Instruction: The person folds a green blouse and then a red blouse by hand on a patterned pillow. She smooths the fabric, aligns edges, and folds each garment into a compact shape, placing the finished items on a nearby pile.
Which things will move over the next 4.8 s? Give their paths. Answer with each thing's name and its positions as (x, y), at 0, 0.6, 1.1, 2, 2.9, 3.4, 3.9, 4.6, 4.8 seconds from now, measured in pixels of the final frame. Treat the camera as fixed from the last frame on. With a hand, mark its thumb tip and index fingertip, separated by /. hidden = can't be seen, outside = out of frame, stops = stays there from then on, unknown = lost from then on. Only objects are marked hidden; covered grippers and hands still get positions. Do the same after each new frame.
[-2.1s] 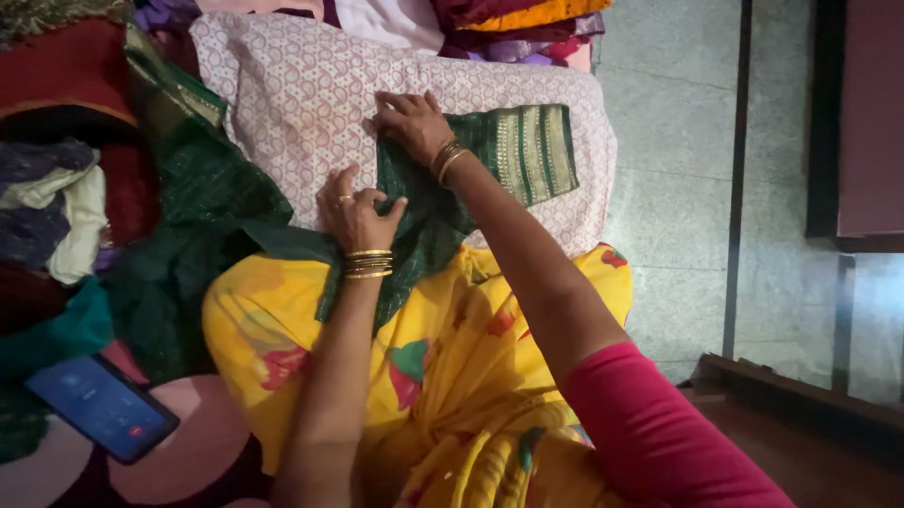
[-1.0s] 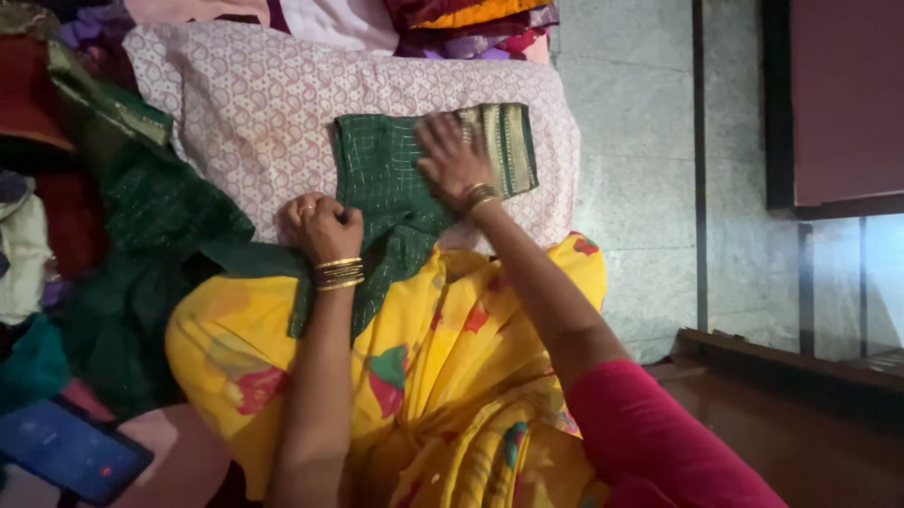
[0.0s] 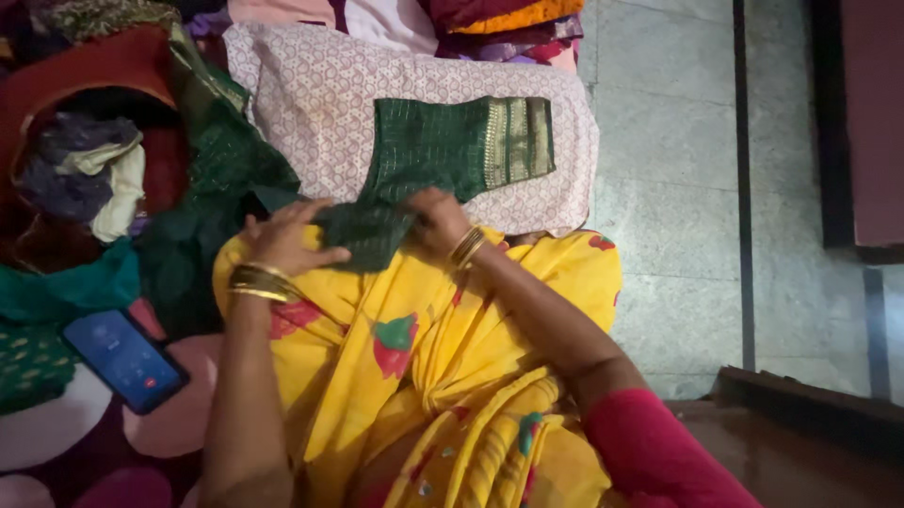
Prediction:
green blouse with gold borders: (332, 219) (444, 167) (399, 207) (467, 84) (492, 159) (487, 178) (493, 183) (517, 179) (518, 124)
left hand: (338, 252)/(322, 202) (315, 200)/(315, 180) (384, 256)/(380, 224) (392, 209)/(413, 196) (383, 210)/(384, 203) (386, 177)/(393, 136) (386, 187)/(384, 180) (365, 184)/(371, 175) (379, 65)/(373, 67)
right hand: (416, 221)/(403, 203) (639, 142)/(646, 131) (487, 228)/(483, 196) (601, 78)/(600, 42) (429, 141)/(443, 107) (475, 200)/(469, 149) (511, 187)/(517, 159) (579, 172)/(584, 163) (606, 69)/(606, 66)

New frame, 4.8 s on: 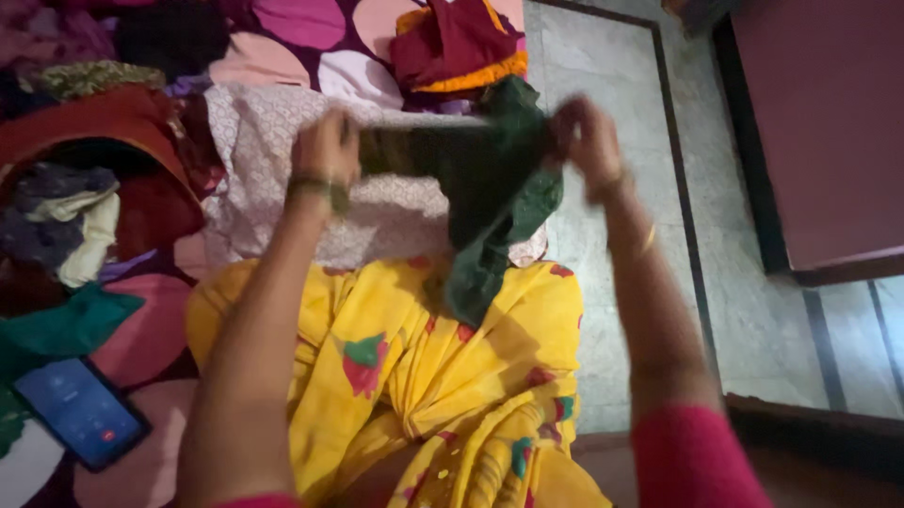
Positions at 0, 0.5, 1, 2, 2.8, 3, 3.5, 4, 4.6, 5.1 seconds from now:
green blouse with gold borders: (483, 169) (526, 101) (425, 148) (408, 146) (399, 140) (398, 139) (394, 137) (391, 138) (398, 140) (408, 140)
left hand: (351, 121)/(346, 123) (310, 79)/(307, 58) (305, 253)/(306, 240) (271, 207)/(265, 211) (303, 218)/(285, 208) (302, 221)/(282, 211) (303, 219)/(286, 217) (297, 223)/(285, 227) (293, 210)/(280, 206) (282, 210)/(267, 199)
right hand: (556, 120)/(556, 118) (560, 60)/(561, 37) (475, 221)/(466, 209) (406, 211)/(413, 179) (408, 215)/(413, 184) stops

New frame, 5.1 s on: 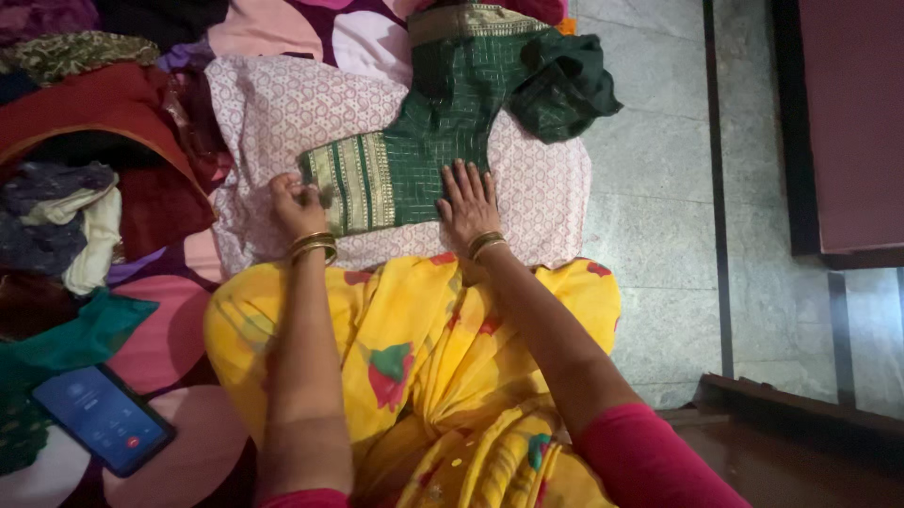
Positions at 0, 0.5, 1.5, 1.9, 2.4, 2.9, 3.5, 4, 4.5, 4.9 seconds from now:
green blouse with gold borders: (448, 120) (453, 109) (458, 123) (471, 132) stops
left hand: (308, 185)/(294, 174) (336, 169)/(298, 147) (410, 206)/(404, 170) (324, 194)/(298, 164) (363, 227)/(362, 209) (399, 215)/(400, 205) (429, 244)/(429, 236) (430, 253)/(432, 246) (431, 249)/(432, 242) (411, 237)/(411, 225)
right hand: (441, 202)/(447, 167) (388, 200)/(387, 165) (399, 244)/(398, 200) (481, 221)/(481, 190) (477, 218)/(484, 183) (495, 211)/(499, 188) (440, 216)/(437, 204) (441, 226)/(439, 217) (434, 223)/(432, 215) (469, 231)/(471, 220)

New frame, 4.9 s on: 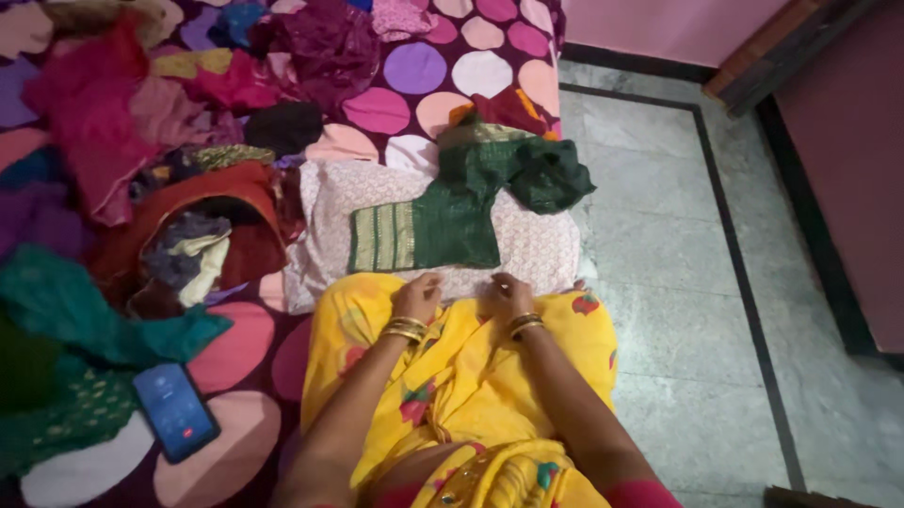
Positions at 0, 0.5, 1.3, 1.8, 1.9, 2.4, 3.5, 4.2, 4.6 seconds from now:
green blouse with gold borders: (463, 195) (475, 182) (421, 222) (411, 228) (414, 226) (448, 264) (489, 82) (413, 198) (436, 92)
left hand: (439, 287)/(440, 277) (453, 292)/(453, 287) (342, 272)/(345, 263) (324, 268)/(326, 258) (326, 263)/(335, 256) (353, 278)/(359, 245) (347, 108)/(339, 101) (345, 152)/(333, 154) (300, 125)/(265, 100)
right hand: (489, 284)/(492, 276) (498, 267)/(496, 274) (478, 282)/(480, 262) (519, 251)/(525, 248) (500, 288)/(501, 281) (465, 282)/(452, 214) (598, 121)/(591, 117) (495, 201)/(495, 199) unknown

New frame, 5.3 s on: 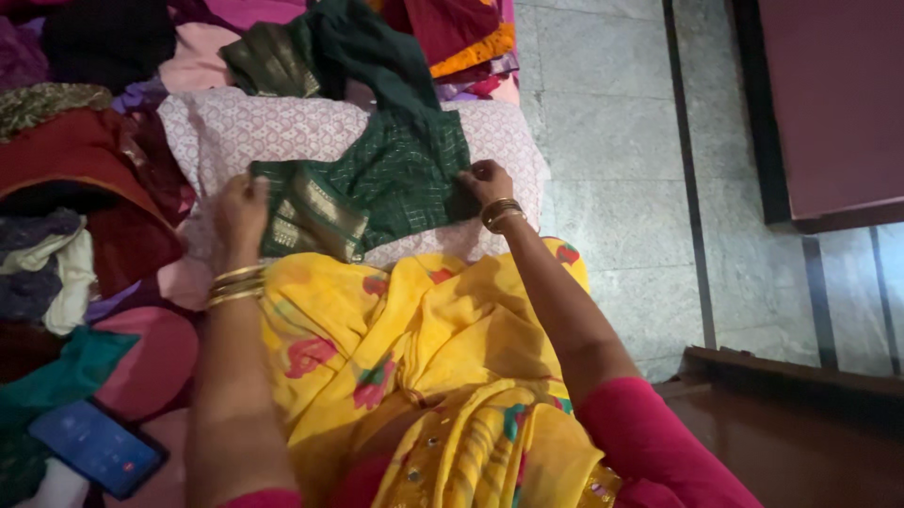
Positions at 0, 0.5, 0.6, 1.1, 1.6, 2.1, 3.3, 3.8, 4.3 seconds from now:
green blouse with gold borders: (381, 155) (381, 155) (386, 156) (382, 157) (382, 160) (376, 160) (383, 152) (375, 177) outside
left hand: (260, 182)/(249, 182) (270, 176)/(245, 160) (327, 174)/(310, 151) (286, 226)/(288, 224) (262, 202)/(250, 188) (235, 188)/(227, 185) (273, 232)/(247, 217) (225, 231)/(233, 227) outside
right hand: (464, 176)/(475, 171) (456, 187)/(470, 174) (455, 185)/(469, 172) (441, 178)/(446, 170) (448, 170)/(452, 161) (441, 159)/(436, 162) (454, 200)/(449, 196) (487, 204)/(486, 204) outside

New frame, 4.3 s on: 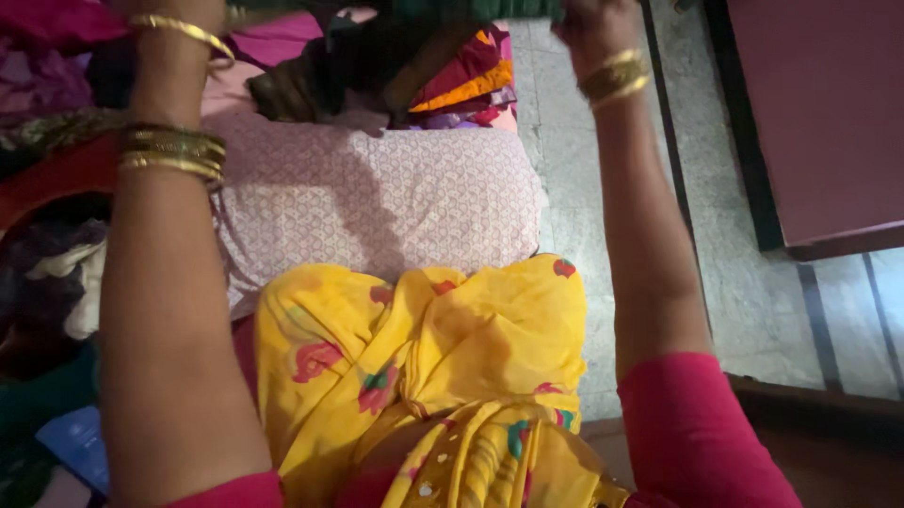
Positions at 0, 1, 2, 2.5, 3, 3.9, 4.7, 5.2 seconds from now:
green blouse with gold borders: (388, 42) (395, 180) (395, 173) (352, 174) (352, 252) (367, 317) (388, 329) (385, 333)
left hand: outside (270, 188)/(258, 183) (337, 226)/(301, 180) (397, 222)/(358, 185) (335, 385)/(356, 345) (403, 256)/(396, 245) (386, 321)/(377, 316) (395, 339)/(378, 329)
right hand: outside (468, 171)/(468, 173) (444, 176)/(454, 145) (380, 226)/(386, 197) (417, 236)/(419, 195) (450, 388)/(432, 379) (475, 303)/(453, 249) (443, 290)/(449, 278)

